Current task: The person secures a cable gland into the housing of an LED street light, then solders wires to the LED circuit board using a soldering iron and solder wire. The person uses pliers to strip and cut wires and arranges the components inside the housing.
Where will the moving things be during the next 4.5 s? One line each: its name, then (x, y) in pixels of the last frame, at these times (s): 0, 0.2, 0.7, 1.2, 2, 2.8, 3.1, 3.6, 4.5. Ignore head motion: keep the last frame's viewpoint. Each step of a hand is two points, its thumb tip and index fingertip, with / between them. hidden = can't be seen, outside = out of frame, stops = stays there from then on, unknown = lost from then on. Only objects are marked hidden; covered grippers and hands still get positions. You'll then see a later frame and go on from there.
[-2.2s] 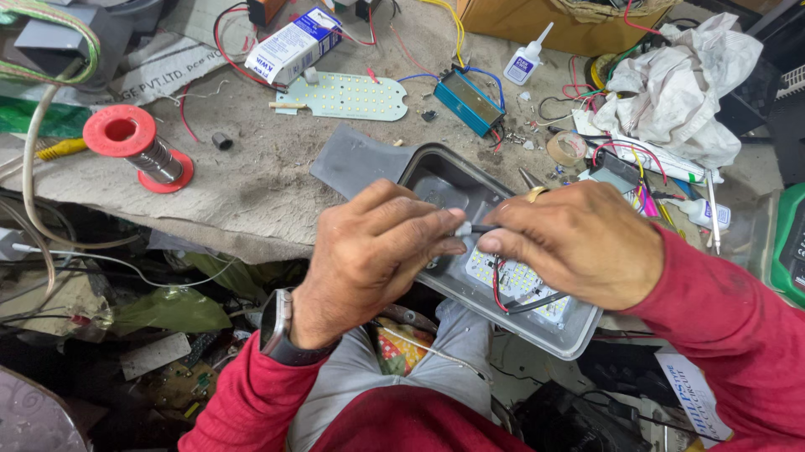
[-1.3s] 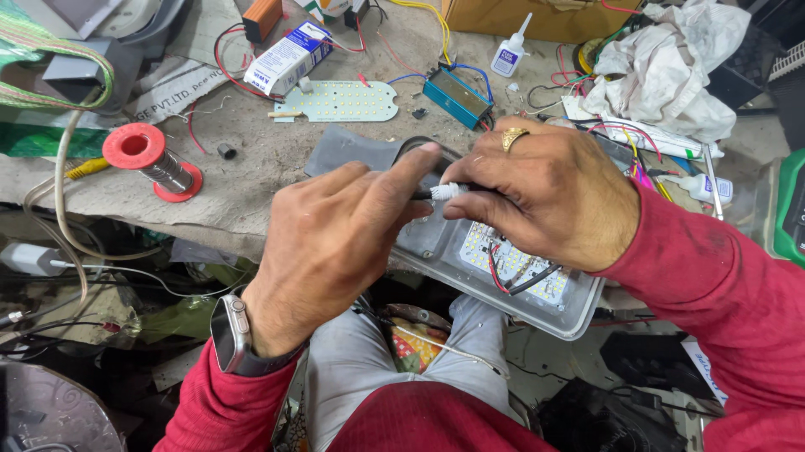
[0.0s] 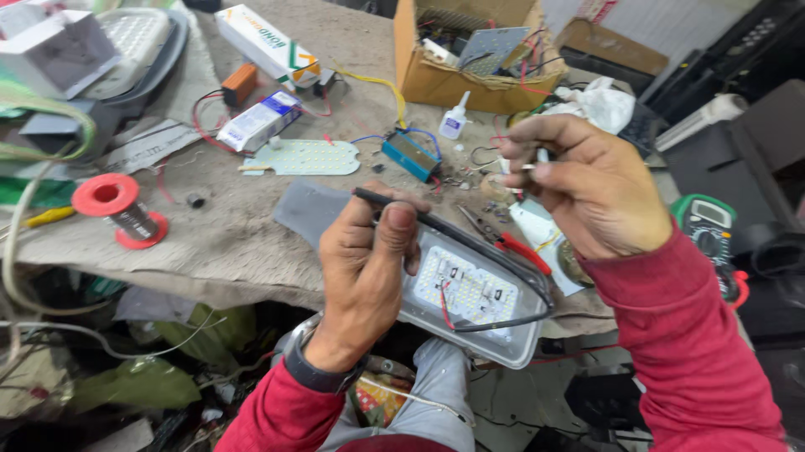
black power cable: (472, 244) (504, 247) (541, 246) (539, 259) (536, 250) (553, 225) (539, 228) (465, 216) (444, 239)
white cable gland body: hidden hidden (473, 197) (472, 205) hidden (426, 178) (412, 187) (388, 199) (413, 241)
white hexagonal gland nut: (538, 163) (530, 162) (478, 131) (481, 160) (484, 169) (534, 204) (518, 219) hidden hidden
left hand: (402, 211)/(420, 211) (437, 203)/(453, 205) (510, 202)/(508, 216) (519, 207)/(523, 219) (508, 197)/(492, 175) (432, 197)/(437, 151) (416, 202)/(416, 162) (383, 213)/(384, 177) (410, 258)/(407, 222)
right hand: (534, 163)/(514, 128) (511, 175)/(515, 134) (494, 133)/(477, 107) (507, 162)/(489, 143) (530, 179)/(506, 117) (531, 222)/(523, 187) (515, 230)/(505, 197) (472, 227)/(480, 212) (447, 249)/(454, 232)

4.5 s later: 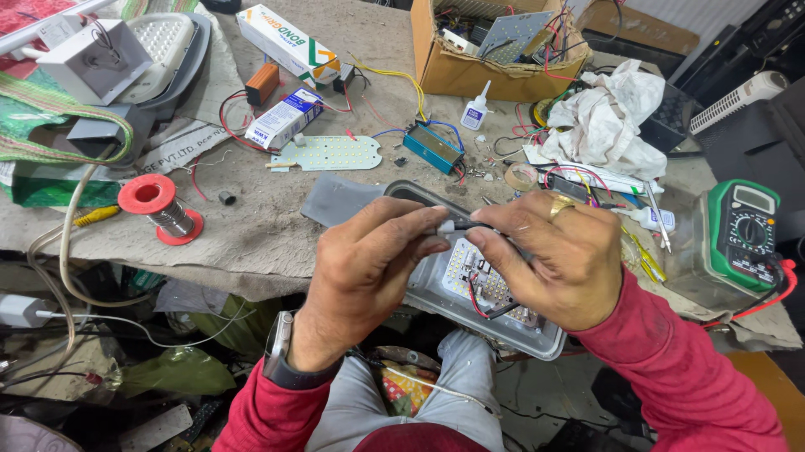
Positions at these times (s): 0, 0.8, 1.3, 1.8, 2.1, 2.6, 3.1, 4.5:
black power cable: (475, 225) (467, 223) (441, 225) (417, 195) (407, 214) (467, 233) (458, 237) (470, 245)
white cable gland body: (445, 227) (423, 225) (416, 225) (454, 197) (433, 215) (433, 231) (428, 235) (439, 242)
white hexagonal gland nut: hidden (436, 222) (427, 225) (465, 198) (443, 215) (443, 232) (441, 236) (450, 242)
left hand: (442, 245)/(440, 208) (410, 242)/(408, 218) (406, 235)/(397, 230) (310, 189)/(301, 206) (393, 233)/(372, 177) (416, 246)/(418, 226) (414, 250)/(416, 232) (414, 262)/(429, 230)
right hand: (479, 235)/(486, 218) (449, 239)/(454, 210) (433, 244)/(423, 212) (466, 219)/(466, 185) (447, 236)/(443, 204) (454, 251)/(453, 214) (447, 253)/(443, 221) (457, 296)/(459, 218)

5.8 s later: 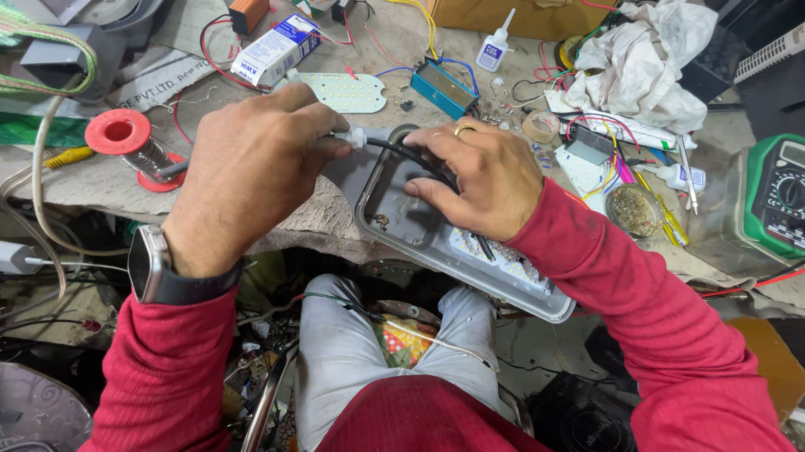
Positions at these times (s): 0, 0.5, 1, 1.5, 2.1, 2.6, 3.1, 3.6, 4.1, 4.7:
black power cable: (384, 146) (362, 139) (378, 159) (394, 179) (375, 165) (385, 153) (420, 148) (426, 179) (507, 265) (414, 174)
white cable gland body: (350, 138) (383, 142) (399, 163) (407, 178) (401, 165) hidden hidden hidden hidden (454, 177)
white hexagonal gland nut: (358, 138) (385, 152) (409, 165) (413, 178) (413, 164) hidden hidden hidden hidden (464, 179)
left hand: (344, 146)/(338, 133) (328, 147)/(345, 137) (370, 173)/(373, 143) (377, 196)/(398, 171) (355, 181)/(373, 125) (321, 168)/(357, 152) (300, 126)/(286, 122) (300, 115)/(314, 136) (310, 146)/(328, 144) (304, 133)/(311, 117)
right hand: (411, 191)/(413, 141) (387, 159)/(386, 134) (409, 184)/(408, 154) (407, 200)/(417, 172) (432, 172)/(418, 160) (398, 177)/(392, 136) (494, 171)/(518, 174) (480, 195)/(504, 191) (400, 186)/(424, 172) (460, 205)/(465, 166)

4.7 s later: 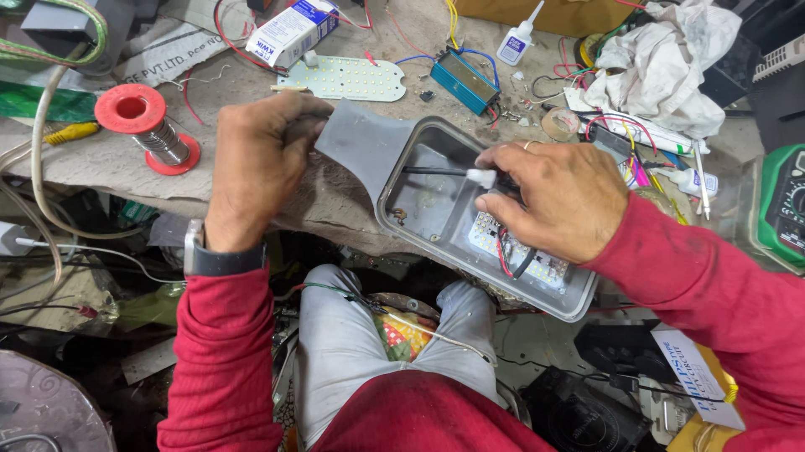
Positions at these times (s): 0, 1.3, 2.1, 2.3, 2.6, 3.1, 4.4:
gray LED street light housing: (465, 207) (448, 221) (464, 214) stops
black power cable: (434, 171) (239, 92) (414, 192) (417, 193) (418, 191) (425, 205) (426, 213)
white cable gland body: (478, 177) (388, 182) (412, 188) stops
white hexagonal gland nut: (488, 180) hidden (415, 189) stops
left hand: (319, 121)/(328, 104) (293, 102)/(295, 101) (278, 99)/(279, 112) (277, 108)/(274, 116) (271, 113)/(266, 114) (279, 120)/(271, 118) (300, 127)/(292, 134)
right hand: (482, 206)/(488, 165) (393, 191)/(416, 185) (429, 230)/(438, 193) (443, 219)/(436, 194) (441, 205)/(438, 172) (494, 275)/(492, 230) (502, 247)/(513, 199)

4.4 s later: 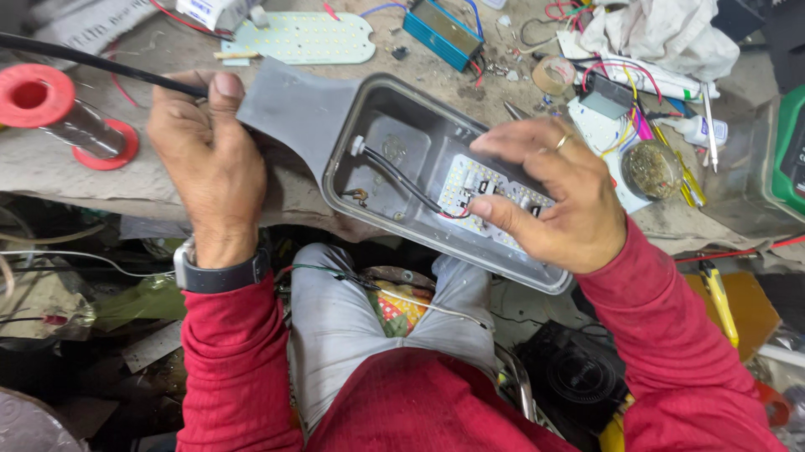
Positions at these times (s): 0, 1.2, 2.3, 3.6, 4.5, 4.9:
gray LED street light housing: (430, 169) (432, 172) (441, 157) (444, 152) (435, 151) (439, 160)
black power cable: (392, 172) (399, 167) (404, 160) (403, 160) (397, 156) (396, 162)
left hand: (230, 79)/(225, 90) (201, 88)/(196, 86) (199, 92)/(188, 66) (198, 97)/(191, 84) (198, 90)/(178, 74) (199, 91)/(195, 83)
right hand: (474, 204)/(483, 149) (472, 205)/(456, 178) (469, 203)/(487, 199) (484, 205)/(480, 182) (486, 201)/(473, 165) (483, 204)/(472, 166)

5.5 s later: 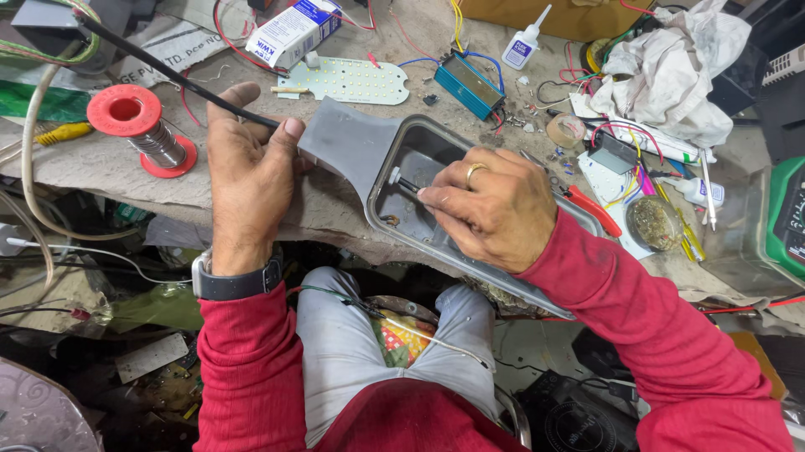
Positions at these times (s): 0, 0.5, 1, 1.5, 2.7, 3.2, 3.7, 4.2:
gray LED street light housing: (459, 207) (455, 212) (480, 226) (509, 207) (491, 209) (498, 213) (511, 235) (539, 276)
black power cable: (407, 186) (409, 190) (240, 146) (314, 145) (283, 167) (290, 154) (337, 259) (354, 311)
white round gland cap: (312, 59) (312, 59) (312, 59) (312, 59) (302, 129) (315, 141) (303, 209) (292, 275)
left hand: (295, 121)/(258, 90) (295, 124)/(258, 97) (311, 151)/(274, 125) (327, 158)/(318, 126) (301, 141)/(280, 116) (307, 158)/(296, 127) (347, 282)/(324, 249) (302, 266)/(279, 245)
right hand: (434, 214)/(427, 201) (441, 205)/(440, 179) (435, 220)/(442, 189) (457, 202)/(466, 179) (467, 166)/(473, 153) (478, 166)/(481, 150) (475, 286)/(470, 223) (509, 334)/(500, 273)

